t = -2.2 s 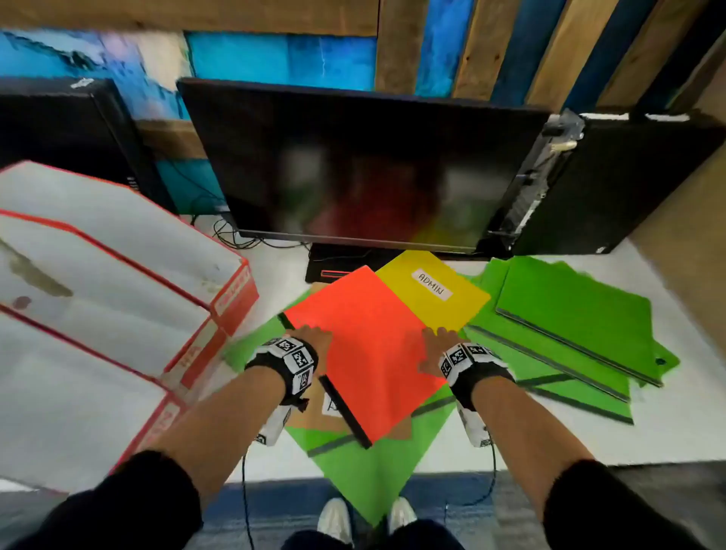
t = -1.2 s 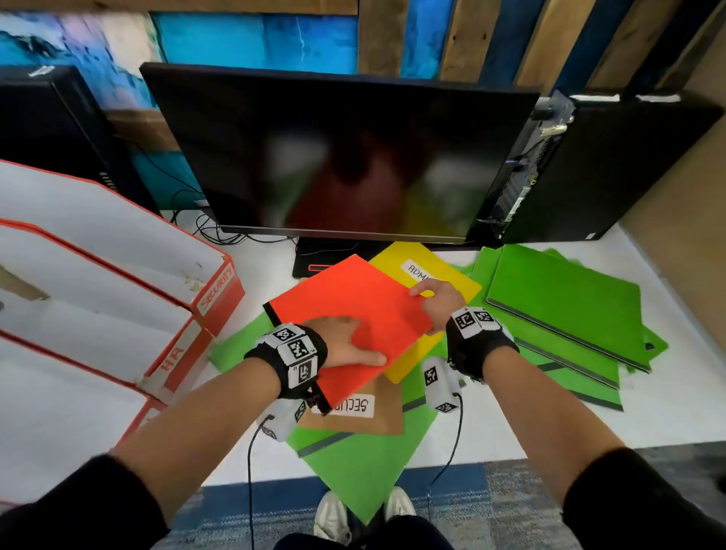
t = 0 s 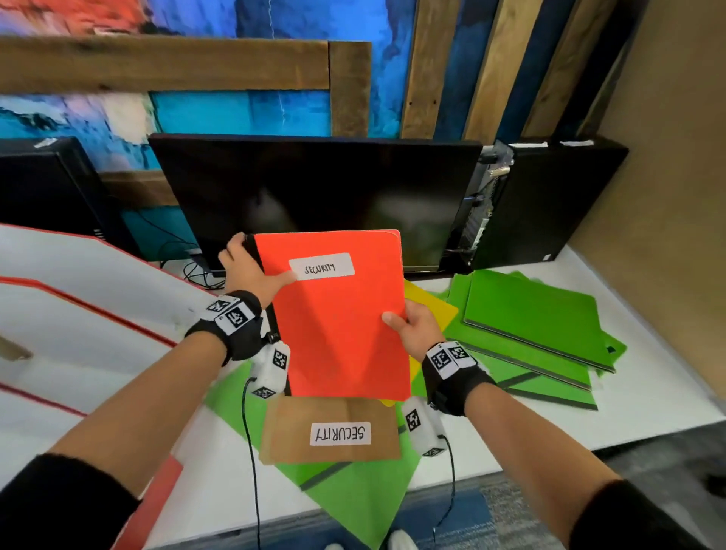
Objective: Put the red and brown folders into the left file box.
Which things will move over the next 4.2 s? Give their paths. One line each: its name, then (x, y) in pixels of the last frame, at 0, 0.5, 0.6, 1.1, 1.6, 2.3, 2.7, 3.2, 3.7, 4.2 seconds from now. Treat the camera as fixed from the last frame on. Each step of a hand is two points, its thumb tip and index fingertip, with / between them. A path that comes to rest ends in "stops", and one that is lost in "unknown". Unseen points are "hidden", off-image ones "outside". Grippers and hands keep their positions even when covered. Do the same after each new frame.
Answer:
red SECURITY folder: (336, 314) (333, 309) (346, 303) (379, 282) (366, 284) (360, 273) (352, 300) (346, 305) (347, 273) (342, 294)
brown SECURITY folder: (331, 422) (331, 422) (331, 422) (331, 422) (367, 387) (346, 339) (343, 241) (390, 203) (385, 178) (336, 209)
left hand: (294, 276)/(243, 240) (282, 285)/(268, 267) (294, 292)/(285, 274) (301, 378)/(291, 378) (312, 443)/(262, 412) (245, 315)/(231, 298) (283, 237)/(290, 224) (358, 214)/(346, 207) (266, 264)/(265, 238) (231, 224)/(240, 215)
right hand: (383, 314)/(377, 306) (382, 319)/(378, 312) (397, 310)/(393, 300) (422, 275)/(416, 261) (405, 277)/(402, 266) (402, 249)/(396, 244) (390, 269)/(382, 262) (382, 269)/(374, 266) (391, 266)/(385, 257) (383, 285)/(379, 270)

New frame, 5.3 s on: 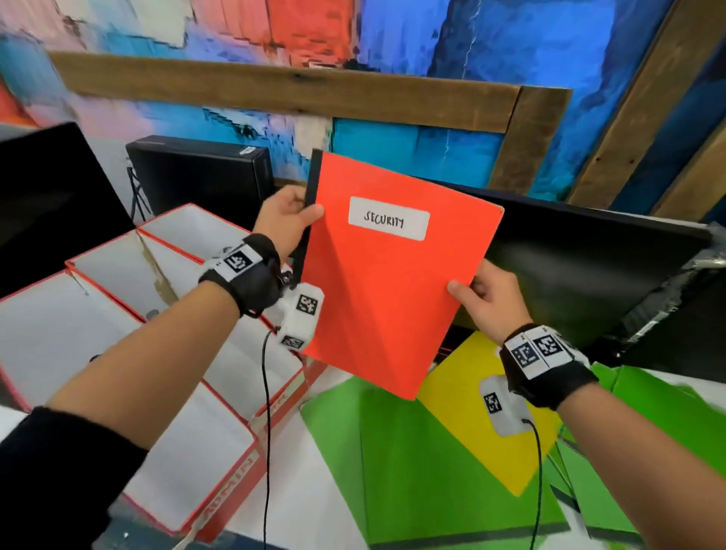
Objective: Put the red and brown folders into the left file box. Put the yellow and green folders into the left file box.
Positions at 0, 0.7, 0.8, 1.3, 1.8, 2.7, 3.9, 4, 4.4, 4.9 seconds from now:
red SECURITY folder: (388, 272) (277, 235) (268, 227) (282, 275) (291, 277) (284, 278) stops
yellow ADMIN folder: (482, 408) (482, 408) (482, 408) (482, 408) (482, 408) (482, 408) (435, 420) (440, 399) (488, 340) (512, 355)
green ADMIN folder with grey spine: (437, 471) (437, 471) (437, 471) (437, 471) (437, 471) (437, 471) (437, 471) (437, 471) (437, 471) (441, 453)
left hand: (319, 209)/(319, 205) (209, 179)/(212, 166) (204, 173)/(204, 158) (250, 236)/(221, 203) (277, 280)/(274, 234) (429, 409)/(414, 381) (397, 396)/(375, 371) (395, 376)/(390, 360) (439, 390)/(420, 355) outside/(487, 466)
right hand: (451, 279)/(442, 263) (339, 258)/(332, 266) (333, 255)/(326, 263) (328, 300)/(321, 312) (334, 303)/(333, 308) (536, 460)/(538, 438) (507, 430)/(495, 421) (510, 416)/(509, 409) (553, 347)/(548, 325) (581, 371)/(576, 349)

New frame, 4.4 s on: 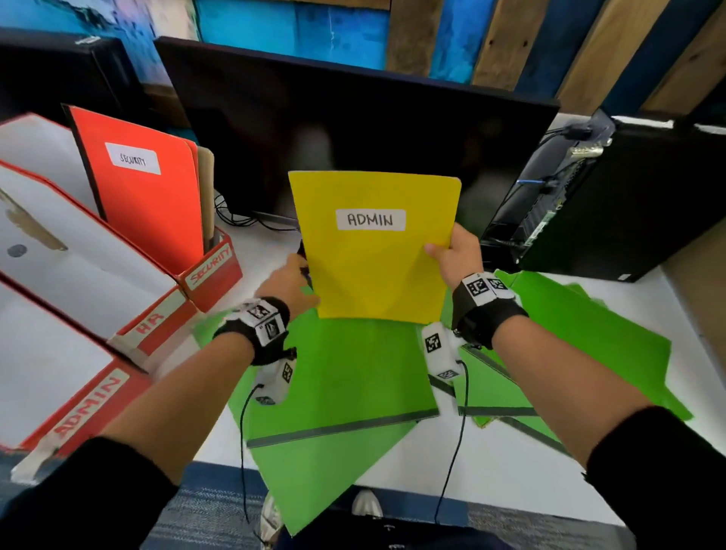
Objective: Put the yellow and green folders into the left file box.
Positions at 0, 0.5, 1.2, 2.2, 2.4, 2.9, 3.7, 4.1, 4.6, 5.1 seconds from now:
yellow ADMIN folder: (374, 247) (402, 261) (415, 246) (441, 243) (440, 262) (433, 251) (382, 233) (370, 330) hidden hidden
green ADMIN folder with grey spine: (340, 374) (342, 360) (325, 329) (330, 250) (340, 237) (318, 233) (276, 277) (293, 288) (277, 291) (113, 266)
left hand: (321, 298)/(305, 268) (342, 444)/(376, 367) (322, 372)/(362, 345) (289, 214)/(302, 182) (285, 199)/(290, 185) (240, 228)/(238, 216) (203, 255)/(203, 234) (226, 271)/(213, 243) (204, 269)/(200, 239) outside
right hand: (427, 246)/(425, 224) (454, 268)/(453, 247) (463, 255)/(463, 236) (465, 244)/(461, 226) (462, 243)/(458, 226) (456, 242)/(452, 223) (415, 230)/(408, 214) (361, 295)/(346, 267) (340, 275)/(330, 260) (199, 229)/(195, 193)

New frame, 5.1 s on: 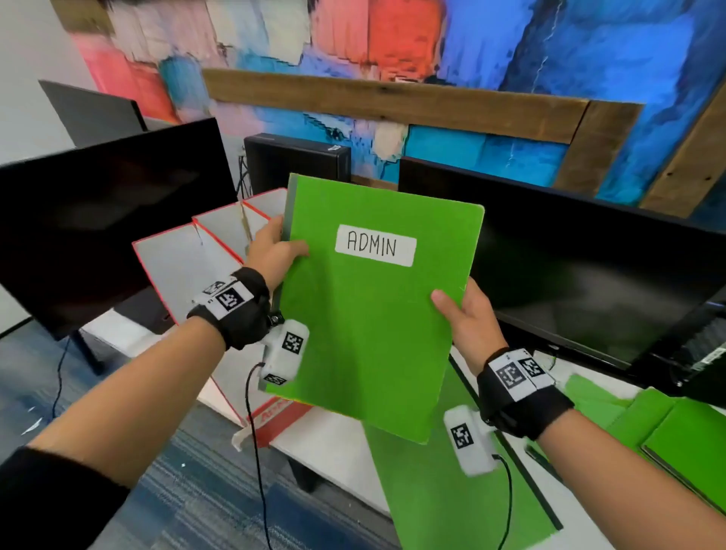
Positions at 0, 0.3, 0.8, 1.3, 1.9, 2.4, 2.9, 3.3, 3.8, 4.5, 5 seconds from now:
yellow ADMIN folder: hidden hidden hidden (239, 349) (244, 311) (238, 318) (240, 329) (247, 329) (256, 319) (254, 323) (281, 317)
green ADMIN folder with grey spine: (369, 304) (292, 265) (243, 268) (246, 264) (301, 101) (258, 196) (235, 203) (251, 263) (274, 255) (284, 269) (300, 266)
left hand: (310, 251)/(311, 225) (247, 217)/(253, 196) (217, 223)/(220, 207) (210, 265)/(226, 250) (214, 246)/(218, 248) (199, 217)/(216, 246) (195, 239)/(194, 248) (202, 245)/(204, 249) (226, 221)/(221, 239) (246, 232)/(221, 220) (402, 348)/(405, 328)
right hand: (432, 291)/(432, 265) (349, 276)/(351, 287) (294, 299)/(313, 314) (309, 289)/(310, 303) (395, 172)/(394, 157) (328, 253)/(335, 265) (305, 261)/(310, 281) (299, 320)/(300, 328) (309, 325)/(298, 327) (327, 338)/(329, 322) (477, 438)/(485, 411)

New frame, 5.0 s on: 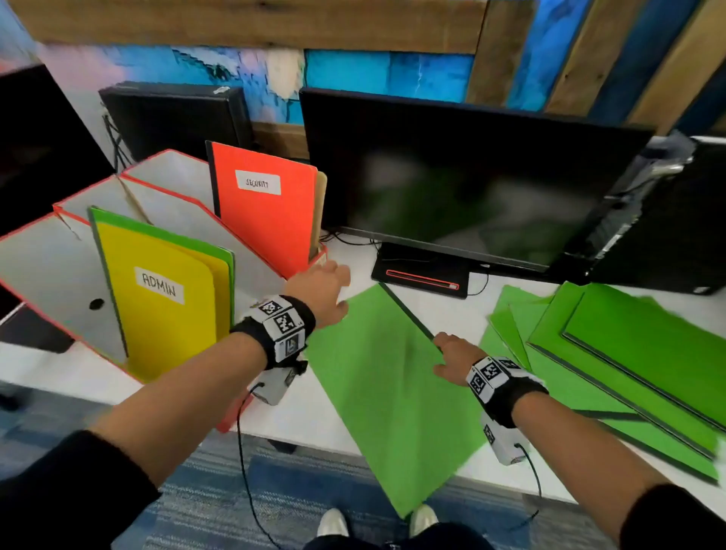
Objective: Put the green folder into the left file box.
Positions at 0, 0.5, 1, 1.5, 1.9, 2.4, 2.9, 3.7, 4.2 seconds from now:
yellow ADMIN folder: (162, 304) (162, 304) (162, 304) (162, 304) (162, 304) (162, 304) (162, 304) (162, 304) (121, 344)
green ADMIN folder with grey spine: (170, 236) (170, 236) (170, 236) (170, 236) (170, 236) (170, 236) (170, 236) (170, 236) (151, 285)
large green ADMIN folder with black spine: (391, 391) (411, 390) (436, 355) (454, 256) (479, 243) (493, 260) (488, 261) (364, 180) (273, 153)
left hand: (346, 302)/(345, 281) (350, 457)/(402, 388) (363, 378)/(405, 341) (388, 240)/(381, 225) (419, 216)/(411, 198) (495, 209)/(470, 214) (410, 211)/(405, 205) (229, 214)/(240, 198) (125, 274)/(144, 267)
right hand: (433, 367)/(437, 341) (479, 407)/(489, 380) (505, 312)/(489, 301) (539, 222)/(547, 243) (557, 215)/(586, 175) (506, 216)/(486, 181) (580, 235)/(563, 225) (420, 186)/(414, 176) (331, 161)/(318, 158)

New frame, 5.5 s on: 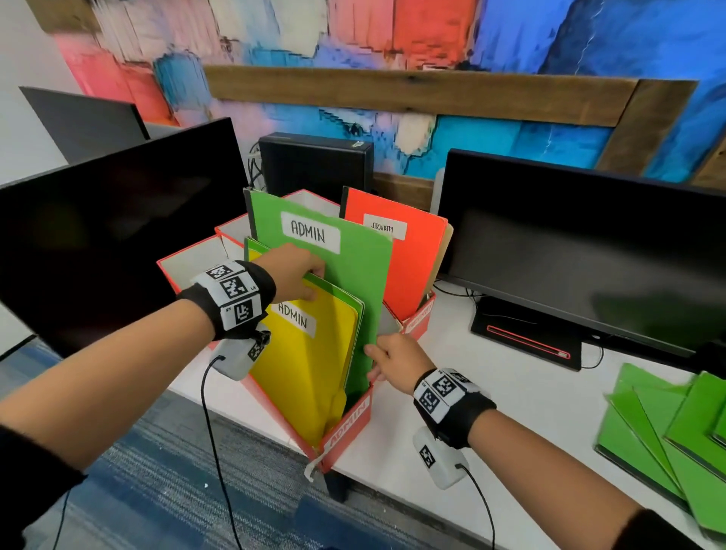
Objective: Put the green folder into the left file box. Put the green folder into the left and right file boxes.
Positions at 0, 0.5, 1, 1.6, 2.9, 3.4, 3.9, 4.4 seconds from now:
yellow ADMIN folder: (301, 352) (309, 345) (314, 349) (324, 326) hidden hidden hidden hidden
green ADMIN folder with grey spine: (338, 293) (342, 286) (351, 285) (343, 280) hidden hidden hidden hidden
green folder with dark spine: (720, 425) (720, 425) (720, 425) (720, 425) outside outside outside outside
left hand: (318, 290)/(316, 277) (317, 283)/(316, 265) (334, 283)/(332, 266) (542, 344)/(541, 340) (641, 454)/(662, 432) (638, 449)/(654, 426) outside/(699, 346) (713, 382)/(715, 378)
right hand: (366, 344)/(373, 366) (367, 344)/(375, 365) (383, 354)/(377, 358) (630, 433)/(630, 415) outside outside outside outside

